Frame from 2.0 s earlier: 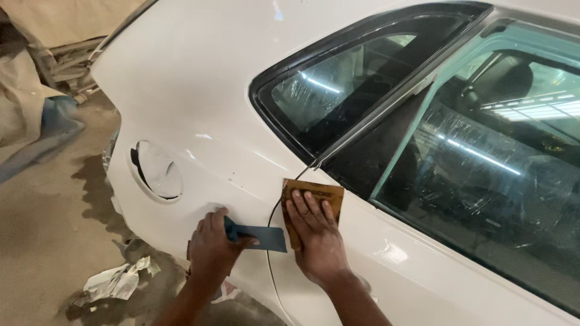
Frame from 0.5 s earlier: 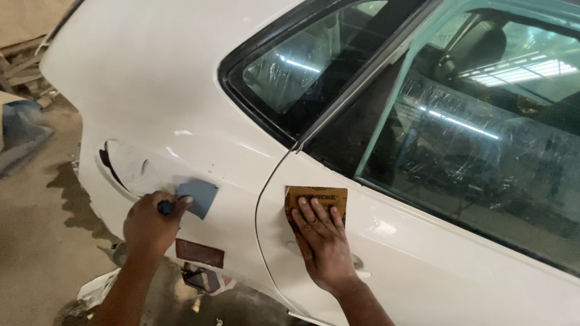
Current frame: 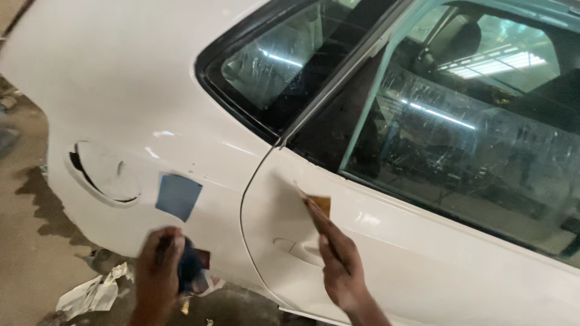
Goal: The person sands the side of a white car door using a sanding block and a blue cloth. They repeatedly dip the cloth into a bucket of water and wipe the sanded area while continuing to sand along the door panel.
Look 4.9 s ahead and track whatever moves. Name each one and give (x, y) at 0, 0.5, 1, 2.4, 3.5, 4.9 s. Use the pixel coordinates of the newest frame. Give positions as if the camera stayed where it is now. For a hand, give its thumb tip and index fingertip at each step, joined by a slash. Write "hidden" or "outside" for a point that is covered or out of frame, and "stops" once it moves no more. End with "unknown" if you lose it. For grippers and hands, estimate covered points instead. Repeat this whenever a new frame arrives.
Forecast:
brown sandpaper sheet: (315, 213) (285, 265) (326, 303) (277, 227) (287, 210) (306, 224)
blue cloth: (186, 263) (296, 311) (298, 325) (341, 211) (327, 174) (379, 218)
left hand: (179, 234)/(181, 229) (293, 287)/(295, 274) (297, 271)/(297, 276) (283, 231)/(275, 219) (315, 216)/(303, 210) (322, 216)/(292, 206)
right hand: (317, 236)/(312, 208) (315, 267)/(311, 255) (314, 299)/(306, 288) (344, 222)/(335, 203) (325, 182)/(328, 170) (366, 218)/(374, 209)

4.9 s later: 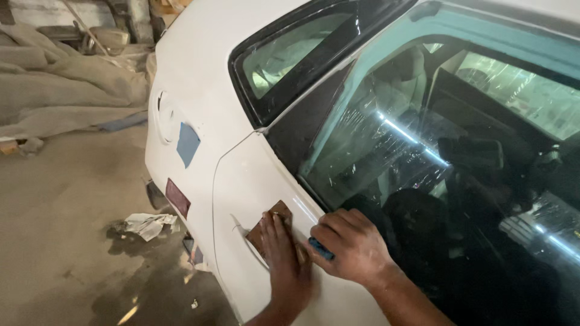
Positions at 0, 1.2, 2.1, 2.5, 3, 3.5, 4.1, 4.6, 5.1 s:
brown sandpaper sheet: (274, 232) (216, 174) (305, 298) (303, 295) (291, 280) (310, 315) (289, 299) (289, 301) (260, 281)
blue cloth: (321, 248) (318, 246) (312, 239) (306, 231) (301, 227) stops
left hand: (295, 237)/(268, 207) (244, 163)/(208, 156) (328, 296)/(290, 267) (333, 306)/(295, 282) (320, 279)/(281, 262) (336, 314)/(295, 293) (319, 309)/(284, 288) (299, 296)/(268, 276) (272, 267)/(245, 258)
right hand: (309, 242)/(318, 235) (308, 240)/(315, 234) (304, 232)/(316, 231) (301, 225)/(310, 223) (294, 223)/(305, 217) stops

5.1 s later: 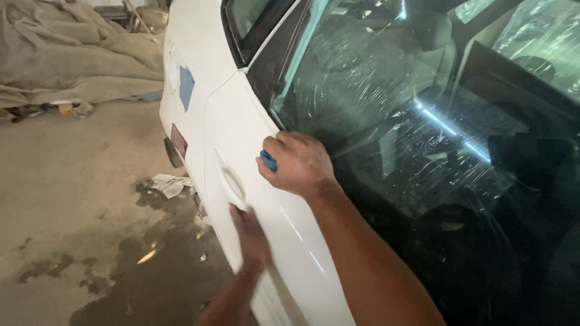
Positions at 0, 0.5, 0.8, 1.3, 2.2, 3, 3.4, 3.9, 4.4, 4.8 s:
brown sandpaper sheet: (243, 222) (248, 227) (268, 247) (265, 231) (263, 229) (290, 257) (274, 223) (284, 238) (291, 267) (272, 249)
left hand: (254, 210)/(232, 201) (261, 221)/(235, 207) (282, 240)/(251, 222) (292, 244)/(260, 214) (285, 242)/(256, 216) (314, 263)/(280, 229) (298, 227)/(262, 201) (303, 244)/(267, 216) (306, 276)/(274, 244) (266, 245)/(252, 225)

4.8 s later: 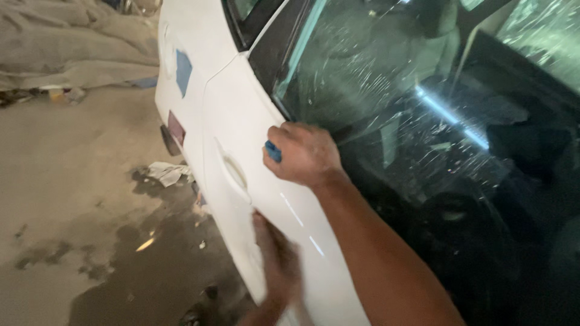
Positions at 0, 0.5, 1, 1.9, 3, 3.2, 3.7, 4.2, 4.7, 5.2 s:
brown sandpaper sheet: (274, 238) (270, 238) (265, 235) (269, 241) (248, 215) (255, 224) (269, 237) (279, 240) (262, 208) (265, 219)
left hand: (268, 234)/(253, 214) (284, 235)/(251, 213) (282, 237)/(250, 213) (287, 250)/(254, 220) (262, 207)/(238, 195) (272, 216)/(244, 204) (287, 229)/(256, 211) (311, 244)/(273, 214) (284, 211)/(250, 195) (261, 205)/(237, 193)

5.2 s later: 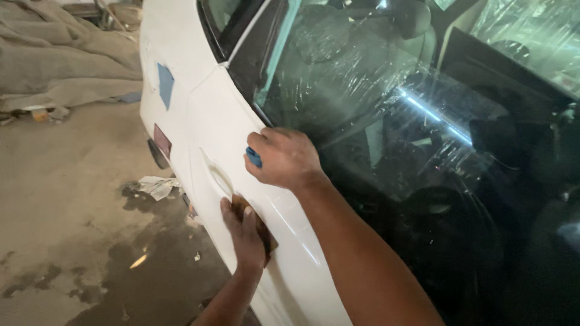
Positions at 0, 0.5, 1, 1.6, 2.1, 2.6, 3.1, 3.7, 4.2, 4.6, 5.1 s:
brown sandpaper sheet: (255, 226) (271, 244) (260, 226) (275, 237) (271, 225) (276, 236) (278, 237) (277, 242) (272, 238) (254, 210) (255, 203)
left hand: (250, 213)/(226, 202) (271, 242)/(248, 225) (271, 228)/(242, 214) (294, 238)/(256, 217) (291, 224)/(251, 204) (300, 236)/(256, 211) (306, 243)/(262, 211) (304, 245)/(260, 217) (303, 247)/(257, 220) (284, 216)/(243, 193) (285, 214)/(244, 192)
right hand: (250, 155)/(259, 147) (250, 154)/(259, 148) (250, 155)/(259, 148) (249, 154)/(259, 148) (251, 156)/(260, 149) (256, 163)/(261, 155) (255, 158)/(263, 153) (254, 163)/(258, 149) (262, 154)/(253, 151) (266, 156)/(259, 152) (264, 158)/(260, 153)

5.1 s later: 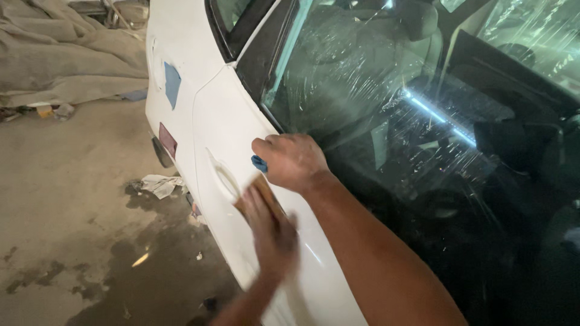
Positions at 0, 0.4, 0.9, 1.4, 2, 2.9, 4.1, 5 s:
brown sandpaper sheet: (261, 205) (247, 185) (248, 185) (256, 230) (249, 231) (254, 238) (234, 214) (232, 212)
left hand: (292, 216)/(250, 193) (281, 193)/(239, 172) (279, 196)/(241, 176) (267, 232)/(241, 215) (264, 231)/(236, 210) (268, 241)/(242, 218) (249, 214)/(225, 198) (244, 211)/(223, 196)

